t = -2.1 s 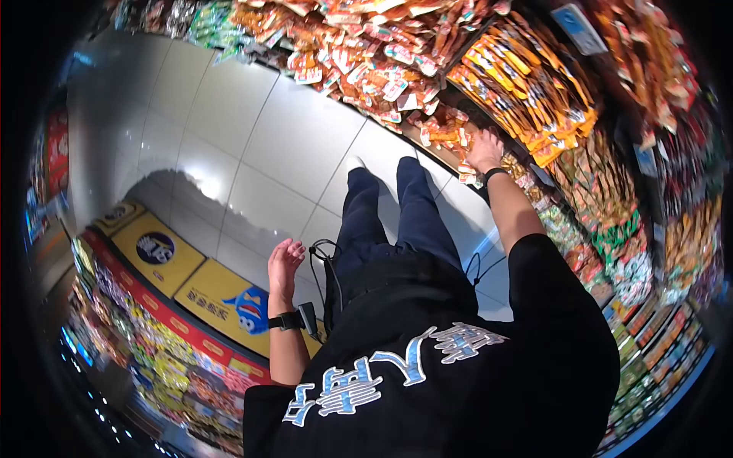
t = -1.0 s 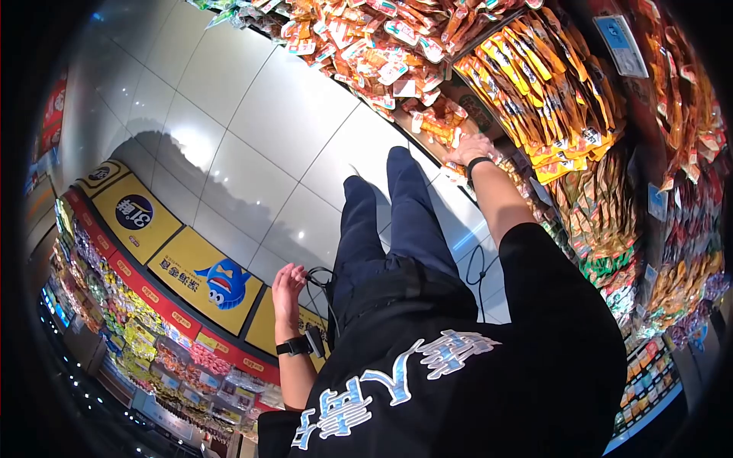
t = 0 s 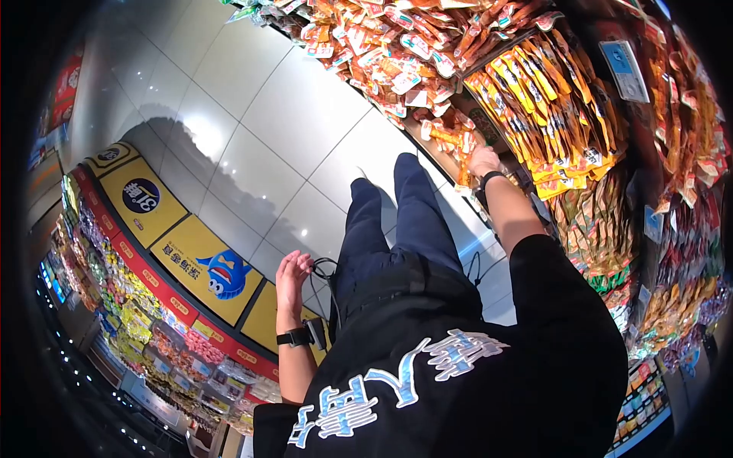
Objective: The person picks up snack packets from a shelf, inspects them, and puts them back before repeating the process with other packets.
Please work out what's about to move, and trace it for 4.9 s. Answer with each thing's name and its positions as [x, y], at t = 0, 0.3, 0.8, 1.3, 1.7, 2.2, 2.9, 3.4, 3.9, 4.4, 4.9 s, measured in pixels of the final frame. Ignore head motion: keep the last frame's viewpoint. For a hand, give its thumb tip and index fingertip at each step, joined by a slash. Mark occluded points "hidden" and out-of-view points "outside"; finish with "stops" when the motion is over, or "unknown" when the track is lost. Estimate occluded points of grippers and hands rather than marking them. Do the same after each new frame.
bunch of orange snack packets: [460, 144] [467, 154] [470, 154] [451, 182] [291, 245] [144, 238] [113, 310] [112, 326] [142, 311] [171, 334] [332, 440]
left hand: [294, 257]/[300, 252] [284, 246]/[291, 240] [254, 220]/[263, 213] [204, 180]/[222, 167] [236, 234]/[278, 174] [140, 248]/[171, 214] [128, 319]/[128, 267] [132, 345]/[126, 290] [155, 327]/[154, 274] [160, 337]/[180, 293] [313, 449]/[357, 407]
right hand: [472, 158]/[481, 150] [480, 163]/[488, 158] [485, 144]/[485, 146] [454, 197]/[455, 185] [312, 303]/[331, 243] [166, 273]/[164, 240] [132, 337]/[88, 338] [139, 350]/[94, 359] [173, 343]/[140, 328] [223, 370]/[270, 396] [388, 453]/[447, 451]

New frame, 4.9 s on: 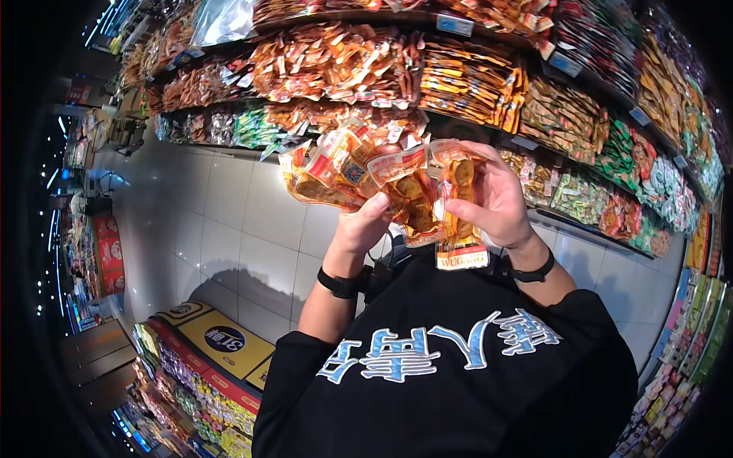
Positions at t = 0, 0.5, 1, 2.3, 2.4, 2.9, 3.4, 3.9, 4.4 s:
bunch of orange snack packets: [395, 187] [490, 195] [463, 248] [342, 397] [344, 397] [344, 381] [347, 373] [351, 370] [359, 373]
left hand: [385, 196]/[393, 150] [504, 209]/[496, 163] [485, 254]/[480, 216] [351, 398]/[345, 376] [353, 399]/[345, 375] [329, 373]/[342, 353] [337, 371]/[317, 360] [331, 361]/[312, 351] [335, 392]/[313, 363]
right hand: [451, 206]/[451, 139] [525, 219]/[542, 159] [497, 270]/[504, 236] [365, 407]/[344, 392] [367, 407]/[347, 390] [351, 391]/[342, 371] [344, 375]/[341, 355] [335, 383]/[338, 358] [366, 358]/[360, 348]

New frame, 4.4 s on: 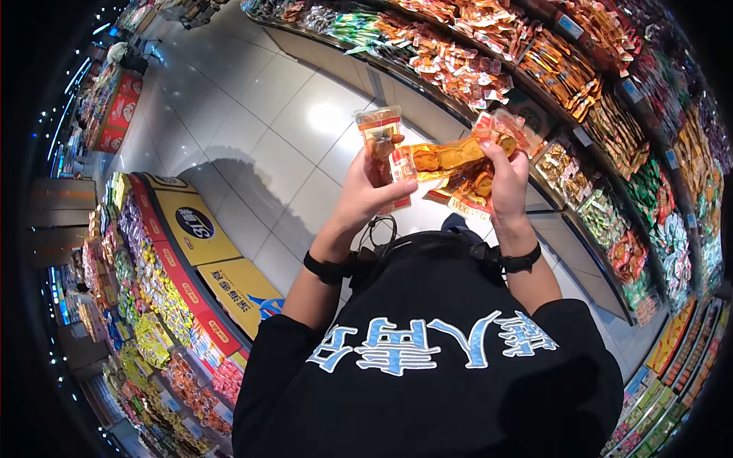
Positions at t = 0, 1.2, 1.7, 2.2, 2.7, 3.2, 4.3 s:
bunch of orange snack packets: [464, 164] [454, 238] [404, 187] [457, 200] [464, 238] [482, 156] [477, 44]
left hand: [415, 185]/[402, 140] [336, 147]/[322, 130] [378, 150]/[364, 131] [359, 162]/[348, 142] [377, 187]/[375, 187] [417, 191]/[417, 191] [488, 44]/[473, 37]
right hand: [486, 140]/[481, 131] [469, 233]/[449, 213] [403, 188]/[395, 160] [455, 197]/[441, 164] [466, 262]/[439, 226] [492, 160]/[461, 114] [475, 25]/[471, 26]

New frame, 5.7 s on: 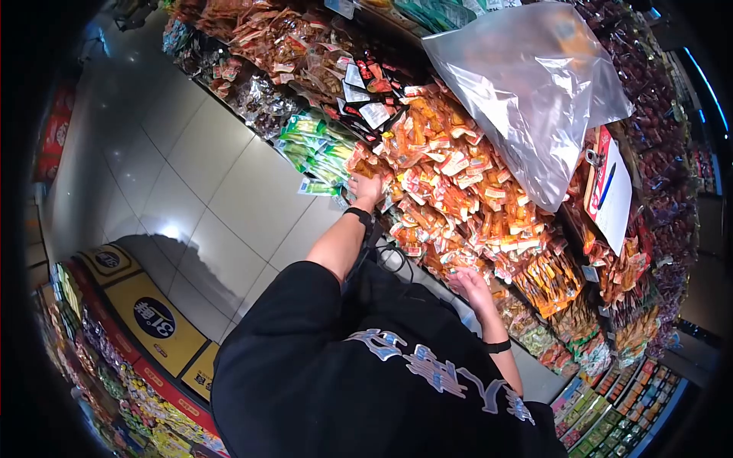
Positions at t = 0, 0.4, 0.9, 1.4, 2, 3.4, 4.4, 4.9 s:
small bundle of orange snack packets: hidden hidden hidden hidden hidden hidden [515, 312] [542, 336]
left hand: [379, 175]/[350, 173] [382, 177]/[374, 176] [378, 194]/[379, 196] [393, 244]/[392, 242] [408, 324]/[407, 322] [404, 350]/[398, 344] [459, 317]/[455, 310] [533, 347]/[524, 329]
right hand: [460, 273]/[455, 269] [467, 278]/[462, 273] [484, 285]/[478, 280] [494, 319]/[489, 318] [493, 300]/[500, 290] [493, 288]/[494, 283] [518, 314]/[517, 314] [534, 338]/[535, 333]

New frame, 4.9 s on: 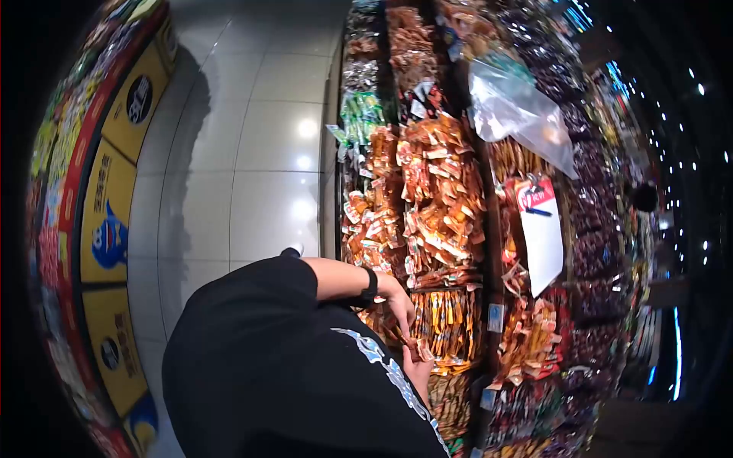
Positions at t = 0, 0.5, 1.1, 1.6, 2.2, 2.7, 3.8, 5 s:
small bundle of orange snack packets: [417, 347] [421, 346] [432, 368] [425, 376] [424, 375] [404, 376] [312, 331] [305, 434]
left hand: [405, 340]/[401, 329] [409, 351]/[405, 357] [406, 368]/[400, 373] [399, 372]/[393, 378] [398, 369]/[390, 374] [389, 372]/[383, 366] [264, 230]/[262, 232] [246, 357]/[252, 355]

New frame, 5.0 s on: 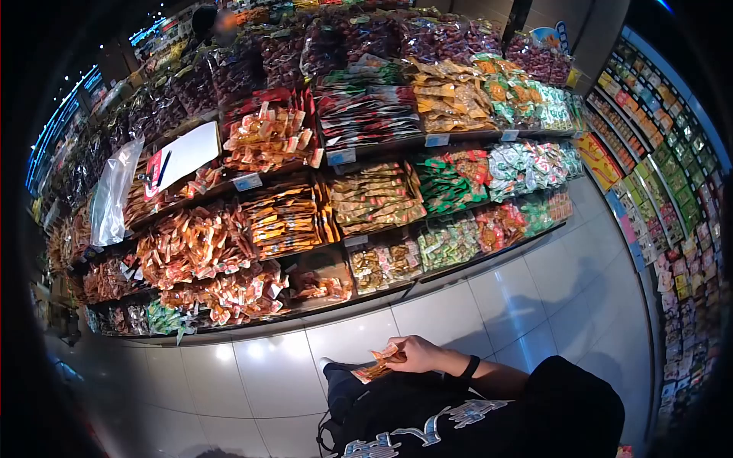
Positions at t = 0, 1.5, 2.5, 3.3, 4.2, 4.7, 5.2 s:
small bundle of orange snack packets: [379, 364] [405, 358] [408, 359] [406, 360] [417, 339] [544, 297] [612, 286]
left hand: [336, 410]/[338, 403] [381, 395]/[381, 392] [382, 396]/[381, 395] [382, 397]/[381, 398] [345, 423]/[343, 425] [423, 305]/[422, 313] [571, 261]/[565, 264]
right hand: [389, 365]/[392, 356] [415, 358]/[409, 349] [417, 359]/[415, 349] [415, 361]/[417, 350] [424, 340]/[429, 332] [548, 302]/[548, 295] [614, 291]/[615, 289]

